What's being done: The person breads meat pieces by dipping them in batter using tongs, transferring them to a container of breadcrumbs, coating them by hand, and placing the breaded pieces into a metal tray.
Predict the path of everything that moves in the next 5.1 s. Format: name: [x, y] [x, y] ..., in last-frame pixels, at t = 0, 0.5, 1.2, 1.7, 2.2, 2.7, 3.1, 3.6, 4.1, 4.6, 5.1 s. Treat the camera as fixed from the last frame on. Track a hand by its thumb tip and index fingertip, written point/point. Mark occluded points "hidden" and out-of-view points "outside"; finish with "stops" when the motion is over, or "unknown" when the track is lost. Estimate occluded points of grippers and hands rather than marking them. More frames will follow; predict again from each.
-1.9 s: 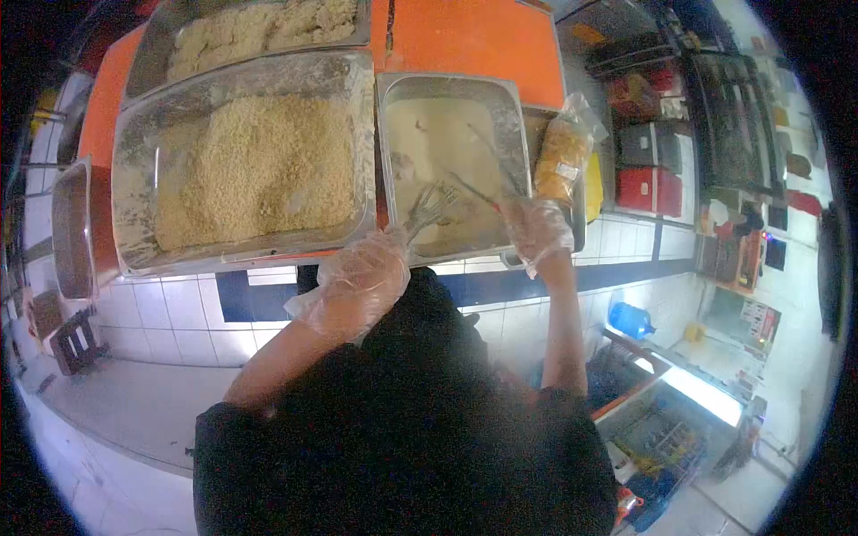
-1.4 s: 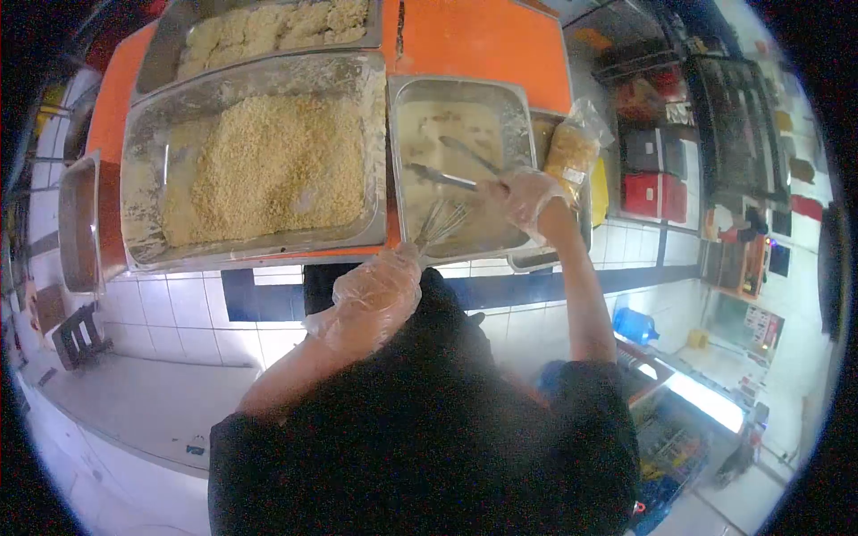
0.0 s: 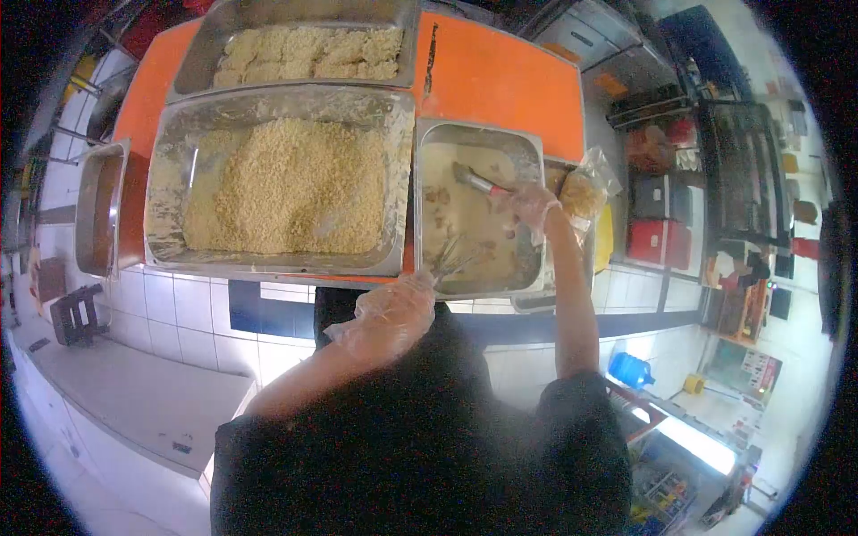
metal tongs with red handle: [488, 188] [503, 193] [451, 164] [320, 177] [537, 234] [557, 296] [531, 255] [523, 248] stops
metal wire whisk: [444, 265] [439, 267] hidden hidden [452, 258] [462, 258] [470, 252] [453, 237] stops
piece of meat: [452, 167] [456, 172] [376, 130] [269, 198] [269, 198] [269, 198] [269, 198] [269, 198] hidden hidden hidden
left hand: [410, 300]/[403, 291] [416, 299]/[412, 288] [411, 307]/[406, 304] [417, 310]/[414, 305] [425, 293]/[419, 291] [433, 305]/[430, 297] [445, 310]/[441, 304] [229, 142]/[234, 134] [210, 193]/[212, 184] [231, 188]/[242, 183] [231, 180]/[243, 159]
right hand: [498, 195]/[500, 199] [526, 233]/[516, 207] [490, 207]/[474, 173] [338, 189]/[347, 185] [552, 265]/[555, 260] [556, 318]/[565, 303] [543, 287]/[547, 276] [332, 142]/[344, 132] [328, 193]/[333, 177] [304, 203]/[316, 185] [303, 182]/[316, 169]

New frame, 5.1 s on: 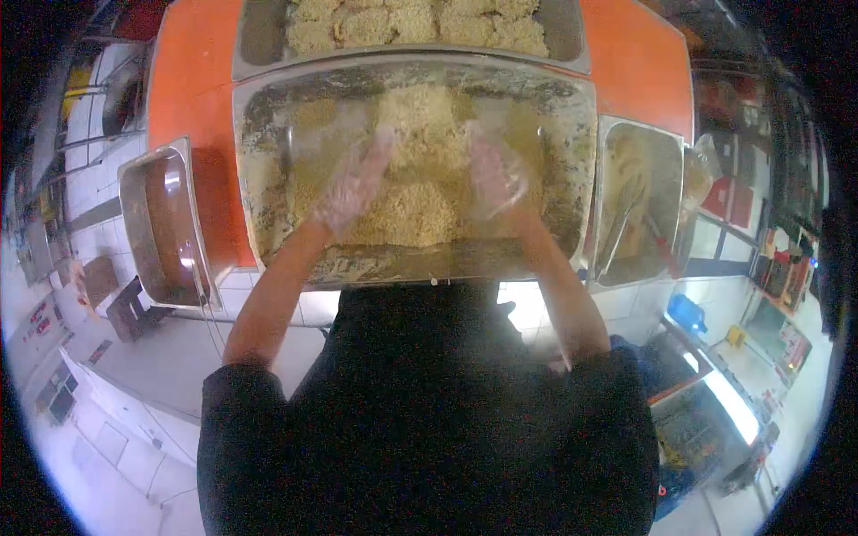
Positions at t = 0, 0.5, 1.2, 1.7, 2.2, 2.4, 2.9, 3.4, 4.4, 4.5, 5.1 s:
piece of meat: hidden hidden hidden hidden hidden hidden [444, 200] hidden hidden hidden [436, 184]
heap of breadcrumbs: [422, 167] [422, 160] [428, 164] [427, 157] [425, 151] [423, 150] [425, 158] [424, 145] [431, 164] [432, 165] [429, 156]
left hand: [373, 173]/[384, 145] [379, 241]/[394, 224] [395, 143]/[401, 122] [417, 196]/[419, 154] [442, 216]/[454, 170] [445, 206]/[458, 169] [421, 235]/[427, 214] [461, 184]/[473, 160] [388, 185]/[393, 162] [389, 171]/[397, 150] [391, 173]/[404, 156]
right hand: [463, 167]/[467, 147] [463, 233]/[470, 234] [467, 147]/[465, 130] [446, 207]/[466, 157] [497, 200]/[500, 172] [496, 218]/[499, 199] [485, 240]/[480, 225] [423, 179]/[423, 152] [482, 183]/[490, 175] [481, 181]/[485, 175] [473, 174]/[460, 151]

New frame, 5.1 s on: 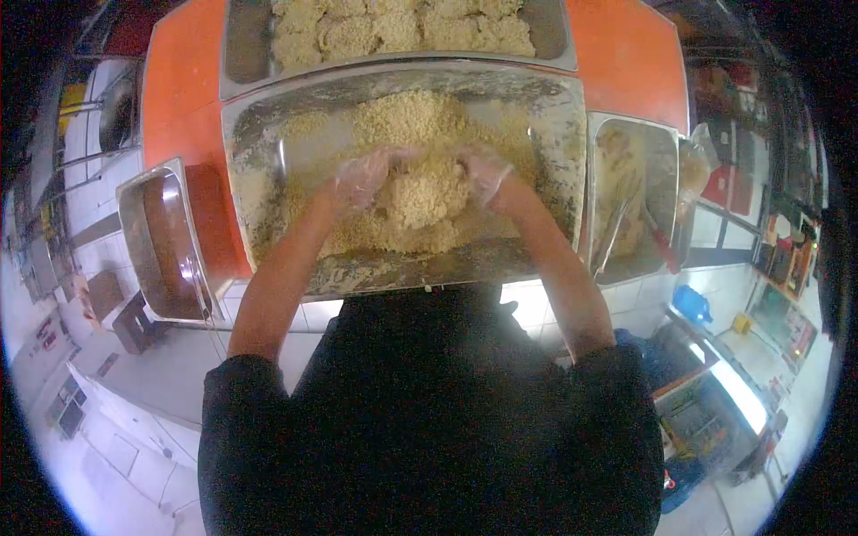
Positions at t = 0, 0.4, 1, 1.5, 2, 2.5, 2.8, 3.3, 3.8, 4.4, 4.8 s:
piece of meat: [428, 190] hidden hidden hidden hidden hidden hidden [410, 192] [405, 188] [392, 198] [392, 197]
left hand: [382, 181]/[395, 164] [369, 234]/[379, 207] [380, 215]/[385, 187] [409, 235]/[408, 212] [444, 188]/[449, 162] [435, 183]/[440, 161] [424, 190]/[430, 161] [370, 236]/[372, 214] [368, 223]/[371, 210] [368, 238]/[372, 216] [365, 236]/[371, 221]
right hand: [462, 179]/[449, 157] [486, 216]/[476, 195] [481, 212]/[477, 198] [448, 234]/[458, 230] [402, 178]/[402, 143] [395, 184]/[394, 155] [435, 155]/[442, 131] [437, 172]/[439, 159] [409, 179]/[405, 172] [398, 214]/[415, 189] [390, 207]/[395, 187]

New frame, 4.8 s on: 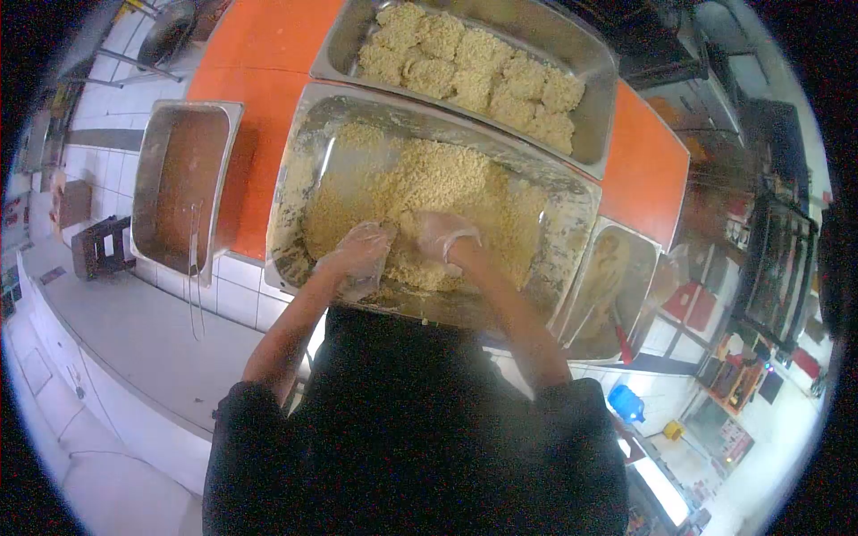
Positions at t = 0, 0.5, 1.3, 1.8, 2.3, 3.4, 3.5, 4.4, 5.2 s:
metal tongs with red handle: [619, 331] [619, 331] [619, 331] [619, 331] [619, 331] [624, 322] [626, 332] [632, 356] [634, 309]
metal wire whisk: [583, 319] [583, 319] [583, 319] [583, 319] [583, 319] [600, 294] [606, 305] [600, 292] [588, 321]
piece of meat: [417, 232] [461, 235] [390, 13] [399, 23] stops
heap of breadcrumbs: [429, 197] [429, 197] [429, 197] [429, 197] [431, 212] [451, 219] stops
left hand: [383, 257]/[389, 246] [379, 262]/[387, 231] [387, 266]/[391, 250] [376, 261]/[392, 238] [377, 266]/[380, 244] [586, 324]/[584, 316] [592, 335]/[589, 327] [587, 310]/[581, 301] [576, 340]/[574, 333]
right hand: [415, 240]/[422, 224] [466, 261]/[474, 229] outside [451, 36]/[443, 24] [464, 233]/[458, 217] [622, 343]/[627, 338] [628, 349]/[633, 344] [633, 373]/[634, 373] [638, 335]/[640, 331]

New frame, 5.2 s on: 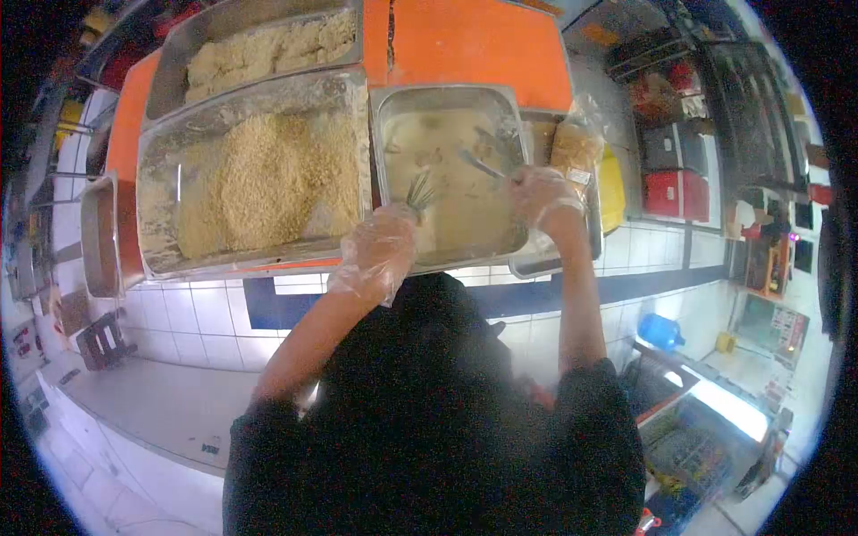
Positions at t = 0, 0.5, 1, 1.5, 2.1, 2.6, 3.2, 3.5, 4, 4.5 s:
metal tongs with red handle: [493, 163] [483, 234] [492, 214] [485, 191] [501, 200] [477, 160] [462, 144] [455, 142] [464, 159] [477, 159]
metal wire whisk: [414, 201] [414, 186] [413, 185] [409, 187] [406, 189] [408, 220] [408, 220] [409, 220] [409, 223] hidden
left hand: [397, 227]/[394, 220] [393, 224]/[392, 218] [395, 227]/[388, 219] [396, 226]/[391, 214] [384, 244]/[376, 222] [390, 255]/[384, 243] [393, 263]/[390, 256] [398, 258]/[397, 253] [398, 258]/[394, 254] [405, 273]/[398, 263]
right hand: [509, 189]/[520, 187] [508, 259]/[510, 253] [508, 251]/[511, 240] [502, 235]/[503, 219] [522, 223]/[525, 218] [487, 185]/[494, 184] [479, 178]/[482, 165] [474, 178]/[464, 155] [480, 173]/[483, 167] [486, 173]/[493, 169]

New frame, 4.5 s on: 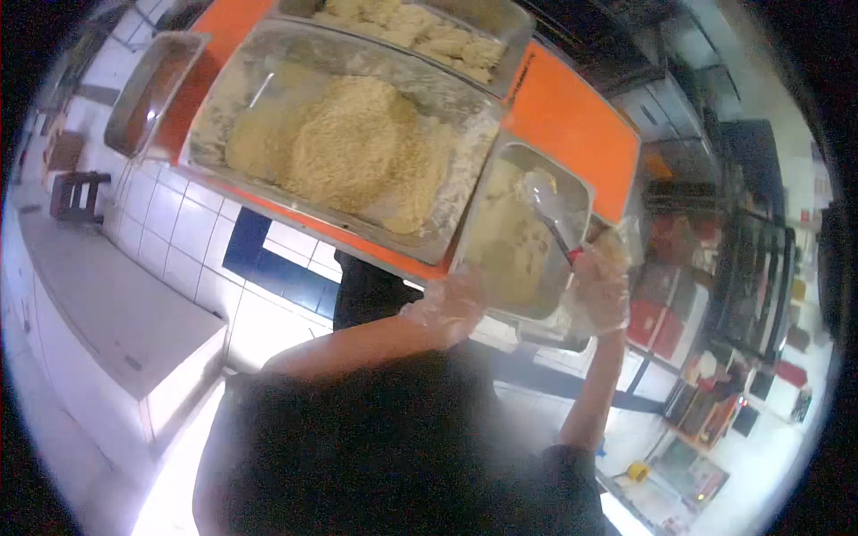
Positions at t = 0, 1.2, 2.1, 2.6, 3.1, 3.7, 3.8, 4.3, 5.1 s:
metal tongs with red handle: [562, 239] [485, 203] [555, 291] [553, 306] stops
metal wire whisk: hidden hidden [522, 269] [522, 261] [472, 281] [480, 267] stops
piece of meat: [535, 188] [340, 157] [340, 157] [340, 157] [340, 157] [340, 157] [340, 157] hidden hidden
left hand: [458, 299]/[457, 288] [463, 309]/[465, 295] [507, 317]/[504, 300] [488, 330]/[477, 323] [369, 181]/[383, 170] [337, 116]/[352, 105] [324, 122]/[341, 111] [284, 162]/[303, 155] [309, 136]/[323, 146]
right hand: [581, 259]/[581, 256] [501, 230]/[511, 220] [565, 297]/[577, 303] [515, 275]/[527, 279] [473, 267]/[487, 269] [389, 125]/[399, 109] [384, 132]/[389, 116] [359, 205]/[362, 203] [377, 162]/[390, 161]

